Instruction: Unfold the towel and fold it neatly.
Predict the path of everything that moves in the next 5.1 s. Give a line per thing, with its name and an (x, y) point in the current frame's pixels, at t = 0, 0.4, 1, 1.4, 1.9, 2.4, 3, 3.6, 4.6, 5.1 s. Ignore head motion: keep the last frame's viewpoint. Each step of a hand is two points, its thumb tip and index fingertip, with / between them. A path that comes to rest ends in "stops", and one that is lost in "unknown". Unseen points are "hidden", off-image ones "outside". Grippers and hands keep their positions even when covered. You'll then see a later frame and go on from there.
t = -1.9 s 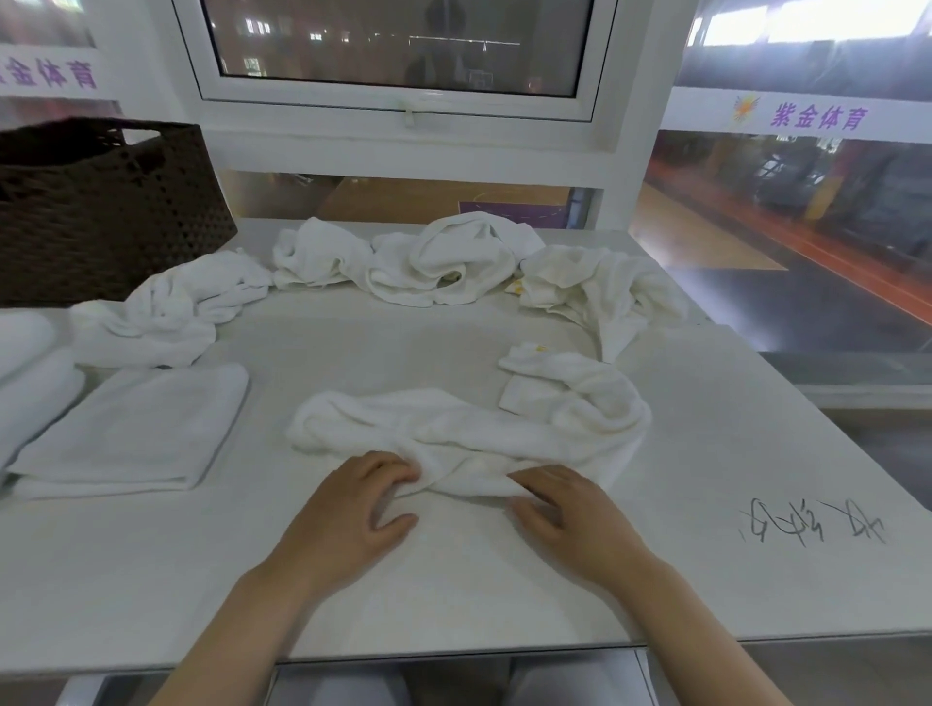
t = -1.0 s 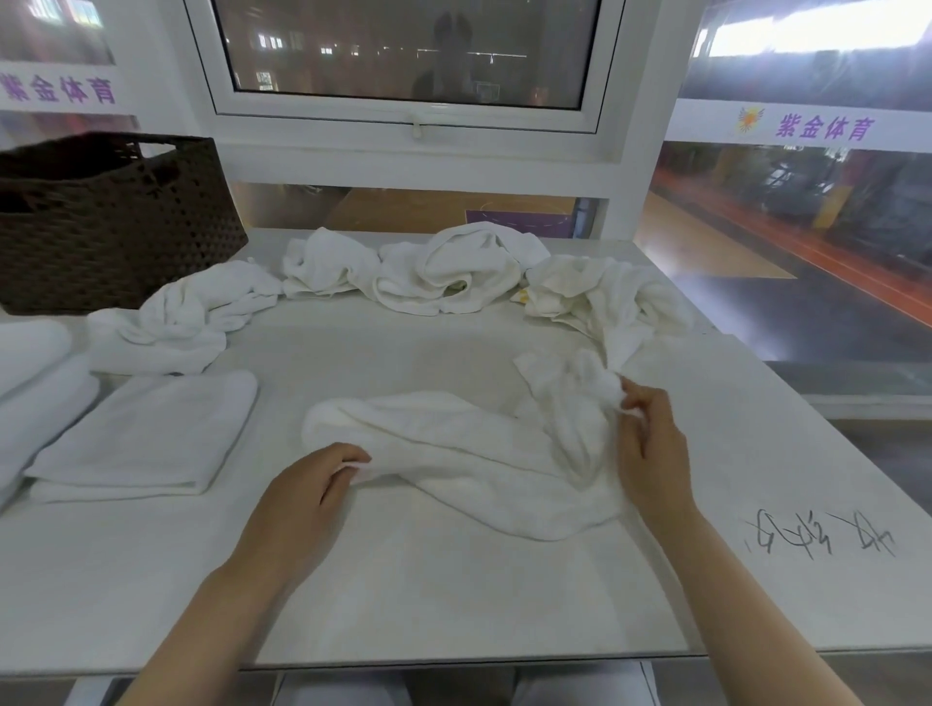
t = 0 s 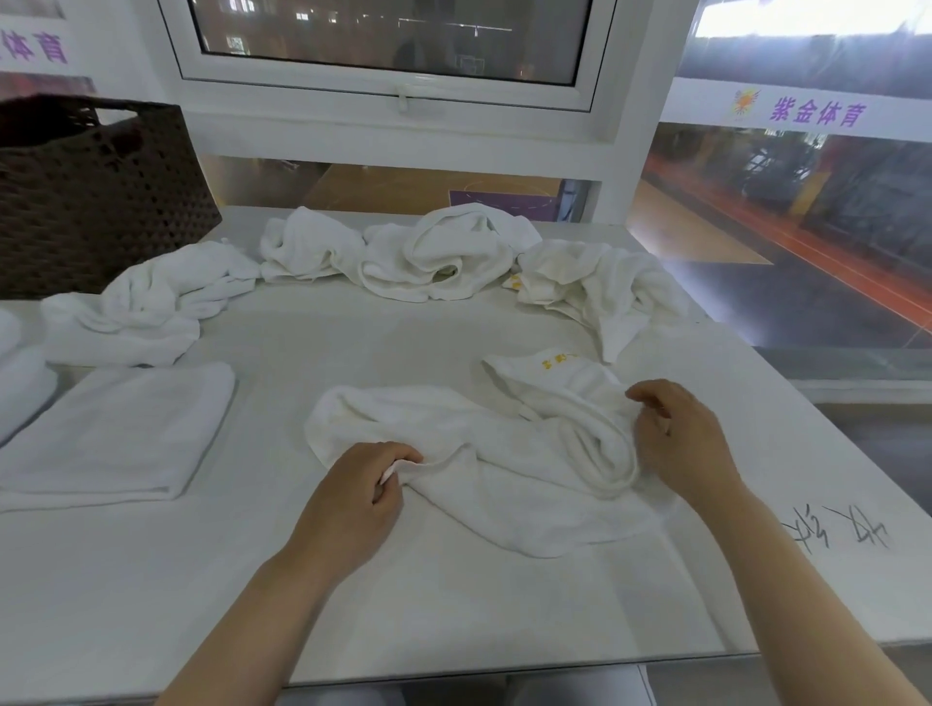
white towel: (498, 459) (507, 457) (506, 451) (507, 439) (481, 427) (474, 424) (459, 448) (489, 418) (476, 356) (419, 266)
left hand: (391, 475)/(422, 461) (391, 463)/(412, 459) (390, 462)/(412, 467) (389, 467)/(414, 468) (394, 468)/(421, 467) (393, 464)/(407, 452) (386, 450)/(379, 450) (386, 449)/(384, 448) (317, 212)/(313, 219) (199, 28)/(197, 51)
right hand: (647, 415)/(629, 397) (603, 352)/(611, 356) (624, 413)/(656, 442) (603, 315)/(615, 315) (600, 370)/(599, 386) (565, 323)/(577, 354) (430, 379)/(410, 371) (405, 447)/(389, 452) (677, 320)/(673, 298) (683, 202)/(667, 220)

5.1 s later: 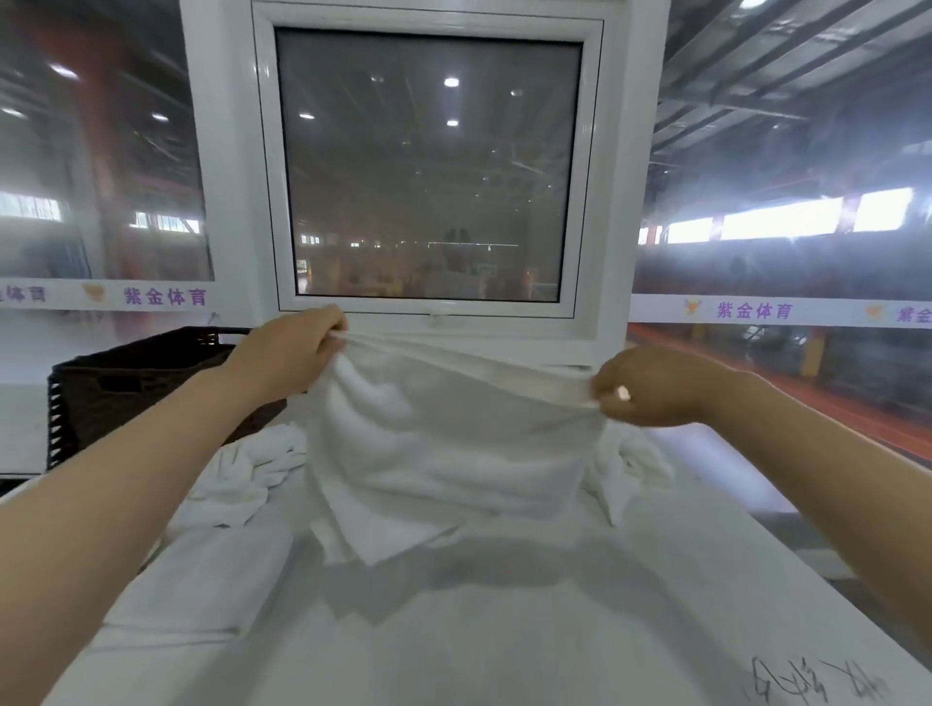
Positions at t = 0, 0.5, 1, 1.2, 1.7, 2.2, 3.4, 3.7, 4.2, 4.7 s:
white towel: (444, 444) (430, 489) (427, 472) (419, 482) (423, 485) (431, 458) (442, 564) (448, 572) (444, 567) (452, 577)
left hand: (340, 331)/(337, 340) (307, 365)/(301, 376) (268, 335)/(265, 341) (263, 345)/(265, 349) (289, 369)/(296, 376) (311, 424)/(320, 428) (334, 491)/(345, 497) (351, 510)/(349, 510) (438, 548)/(439, 534) (375, 563)/(369, 530)
right hand: (600, 403)/(596, 412) (573, 371)/(615, 389) (585, 328)/(612, 355) (588, 320)/(603, 345) (547, 352)/(545, 357) (553, 421)/(550, 426) (544, 495)/(536, 501) (542, 516)/(537, 517) (438, 548)/(442, 531) (520, 558)/(533, 532)

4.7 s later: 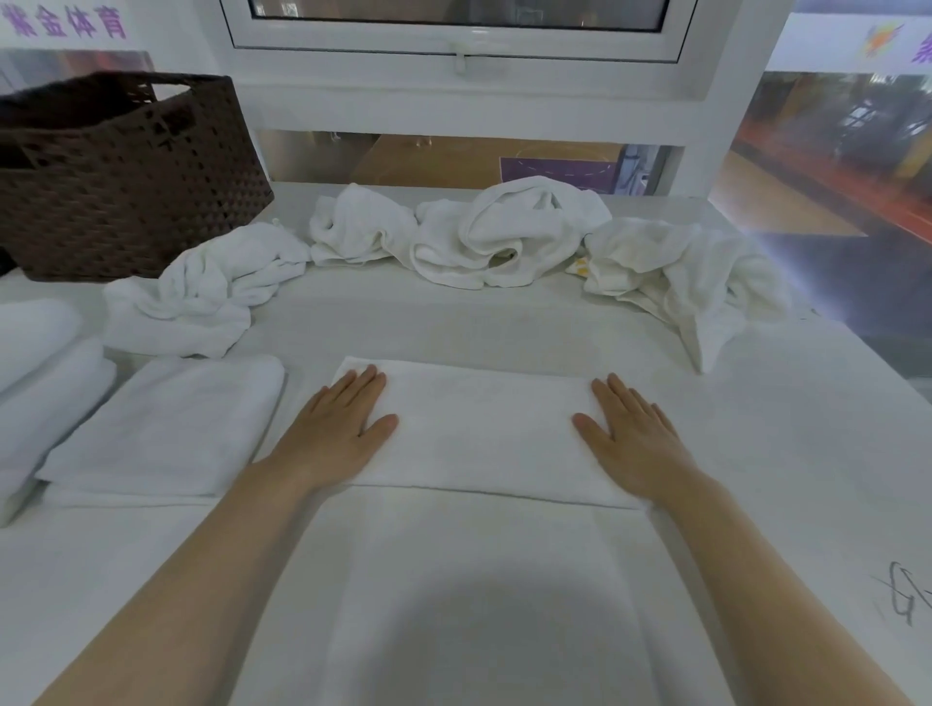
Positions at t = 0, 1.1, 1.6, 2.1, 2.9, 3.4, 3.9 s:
white towel: (488, 432) (409, 450) (401, 439) (391, 442) (396, 451) (390, 451) (413, 443)
left hand: (389, 414)/(380, 371) (295, 427)/(330, 412) (276, 422)/(315, 404) (277, 423)/(315, 403) (376, 441)/(394, 397) (349, 462)/(309, 408) (385, 487)/(425, 413)
right hand: (579, 417)/(596, 381) (483, 332)/(493, 306) (328, 508)/(299, 475) (288, 527)/(276, 494) (394, 448)/(407, 399) (433, 477)/(430, 433) (436, 479)/(429, 447)

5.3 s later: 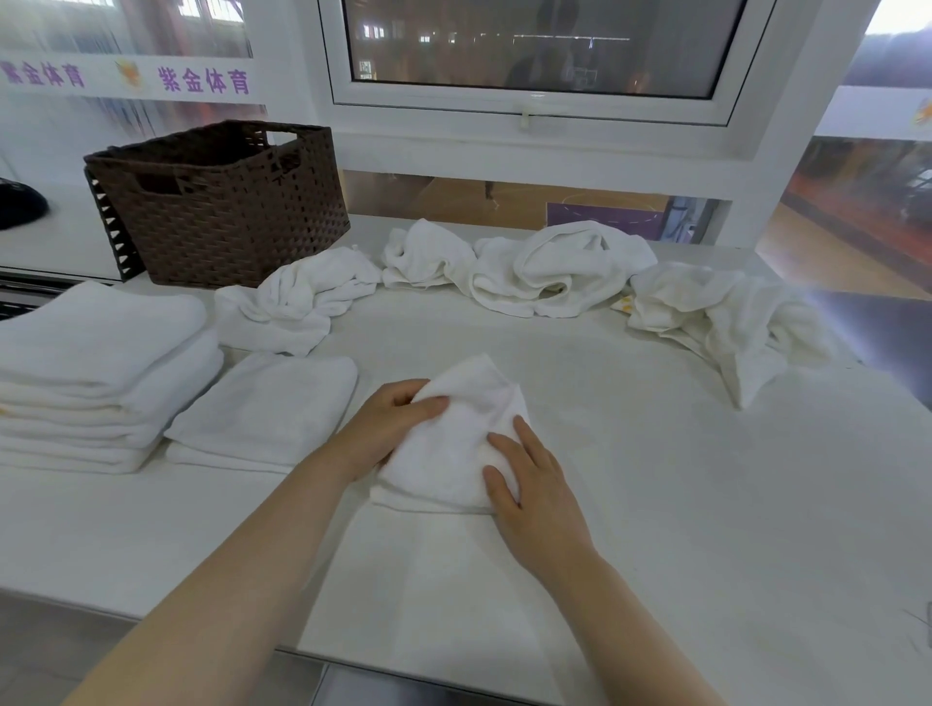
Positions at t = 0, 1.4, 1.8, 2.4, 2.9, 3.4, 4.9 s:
white towel: (456, 437) (452, 451) (455, 448) (289, 365) (304, 387) (264, 387) (264, 387)
white towel with yellow lettering: (740, 325) (740, 325) (740, 325) (740, 325) (740, 325) (740, 325) (723, 341)
left hand: (449, 402)/(455, 405) (414, 475)/(391, 427) (400, 475)/(404, 413) (200, 384)/(228, 335) (265, 394)/(276, 364) (389, 387)/(388, 358) (595, 422)/(599, 393)
right hand: (489, 468)/(488, 433) (481, 466)/(492, 427) (471, 464)/(483, 421) (279, 382)/(310, 346) (274, 425)/(314, 380) (450, 440)/(465, 401) (673, 425)/(649, 399)

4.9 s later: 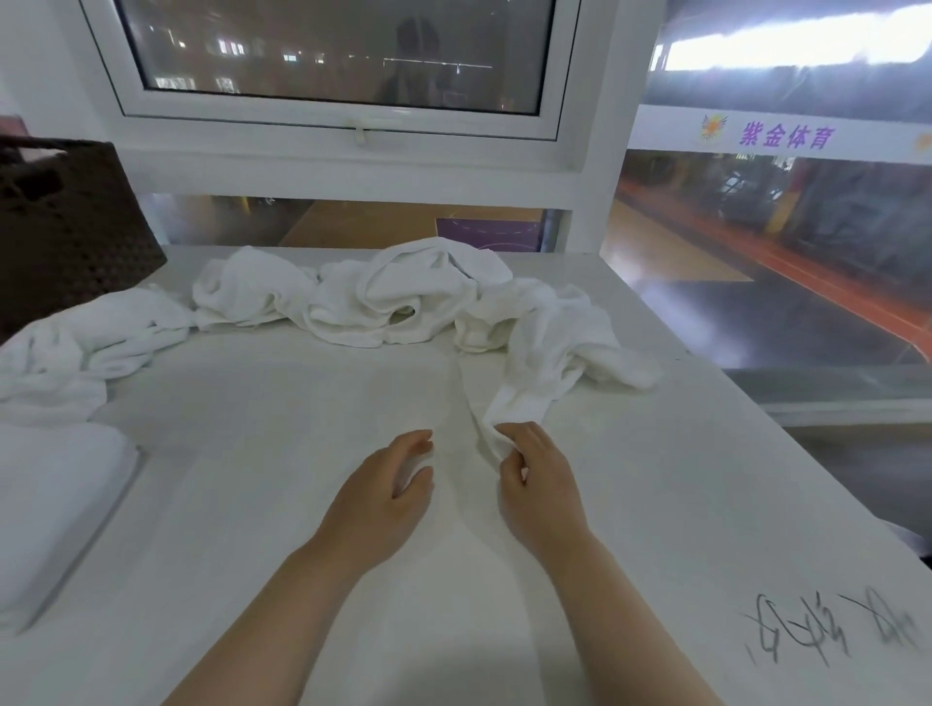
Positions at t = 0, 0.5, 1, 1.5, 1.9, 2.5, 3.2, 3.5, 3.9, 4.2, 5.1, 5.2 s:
white towel with yellow lettering: (553, 357) (484, 450) (429, 511) (472, 542) (403, 581) (370, 582) (357, 578) (370, 551) (376, 558) (394, 540) (385, 564) (386, 569)
left hand: (431, 468)/(435, 433) (392, 531)/(422, 508) (252, 574)/(314, 541) (243, 587)/(281, 557) (233, 565)/(252, 557) (247, 575)/(259, 570) (250, 579)/(264, 571) (261, 585)/(275, 574) (283, 585)/(284, 584) (330, 558)/(334, 555) (372, 553)/(388, 544) (374, 553)/(384, 542)
right hand: (516, 455)/(489, 430) (481, 523)/(444, 482) (607, 487)/(576, 465) (661, 534)/(693, 512) (553, 488)/(519, 439) (483, 498)/(480, 460) (488, 498)/(446, 477) (395, 536)/(392, 512) (380, 545)/(367, 518) (379, 546)/(370, 523) (397, 520)/(388, 493) (403, 507)/(397, 512)

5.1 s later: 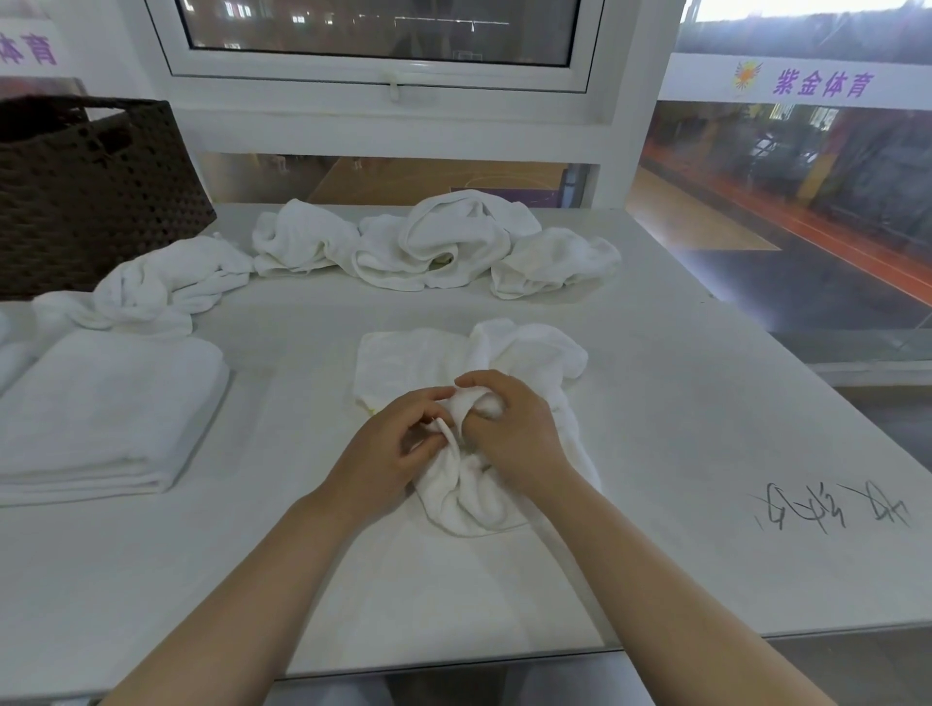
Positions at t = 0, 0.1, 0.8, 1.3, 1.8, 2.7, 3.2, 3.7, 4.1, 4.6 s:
white towel with yellow lettering: (473, 408) (474, 409) (481, 414) (494, 395) (431, 326) (398, 344) (421, 319) (434, 236) (449, 289) (446, 479)
left hand: (441, 436)/(456, 426) (442, 435)/(453, 423) (430, 412)/(434, 375) (377, 286)/(393, 270) (238, 119)/(251, 115) (107, 1)/(154, 36) outside/(120, 5) (204, 38)/(206, 53) (250, 274)/(249, 272) (258, 548)/(249, 551)
right hand: (462, 407)/(455, 385) (467, 397)/(463, 400) (455, 413)/(464, 431) (571, 376)/(551, 373) (661, 264)/(654, 245) (697, 174)/(805, 195) outside/(824, 42) (662, 23)/(644, 31) (659, 269)/(644, 255) (642, 573)/(631, 578)

